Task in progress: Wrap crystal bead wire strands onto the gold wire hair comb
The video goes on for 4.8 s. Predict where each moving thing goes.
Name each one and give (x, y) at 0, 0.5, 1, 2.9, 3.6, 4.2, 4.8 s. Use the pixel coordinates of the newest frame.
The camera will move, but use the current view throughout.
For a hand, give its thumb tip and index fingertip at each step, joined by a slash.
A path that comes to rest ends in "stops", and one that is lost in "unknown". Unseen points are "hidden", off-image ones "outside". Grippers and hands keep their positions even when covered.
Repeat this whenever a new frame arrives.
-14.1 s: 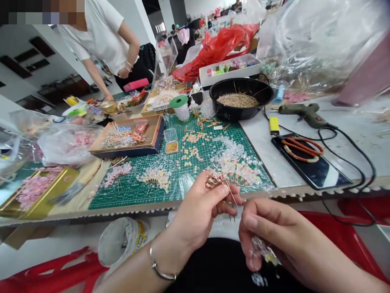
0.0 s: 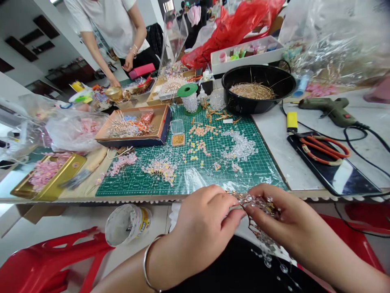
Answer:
gold wire hair comb with pastel beads: (251, 203) (242, 197) (237, 196) (196, 159) (196, 158) (194, 148) (195, 153)
crystal bead wire strand: (266, 232) hidden hidden (205, 166) (197, 172) hidden hidden
left hand: (238, 208)/(236, 208) (234, 209)/(229, 209) (233, 218)/(218, 226) (195, 169)/(204, 167) (187, 166)/(193, 163) (185, 165)/(190, 154) (186, 161)/(191, 157)

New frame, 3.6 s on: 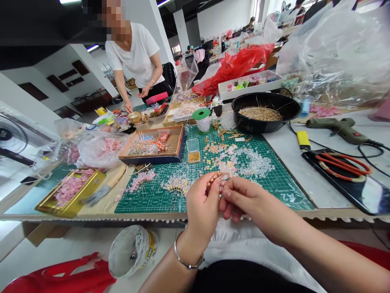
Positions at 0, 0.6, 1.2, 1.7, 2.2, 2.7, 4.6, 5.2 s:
gold wire hair comb with pastel beads: (223, 173) (221, 163) (222, 168) (230, 173) (228, 163) (237, 165) stops
left hand: (216, 180)/(220, 177) (213, 179)/(219, 169) (215, 175)/(218, 172) (222, 184)/(226, 178) (222, 169)/(223, 168) (232, 171)/(235, 170) (228, 167)/(230, 164) (233, 171)/(234, 169)
right hand: (223, 189)/(225, 203) (225, 187)/(231, 195) (234, 197)/(237, 207) (254, 223)/(249, 232) unknown

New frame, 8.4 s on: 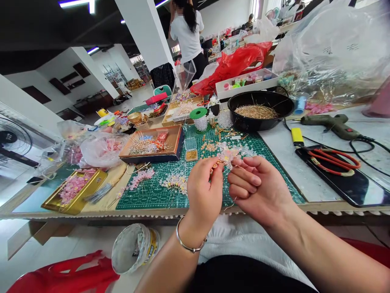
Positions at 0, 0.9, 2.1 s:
right hand: (242, 165)/(243, 166) (243, 172)/(231, 154) (221, 164)/(231, 170)

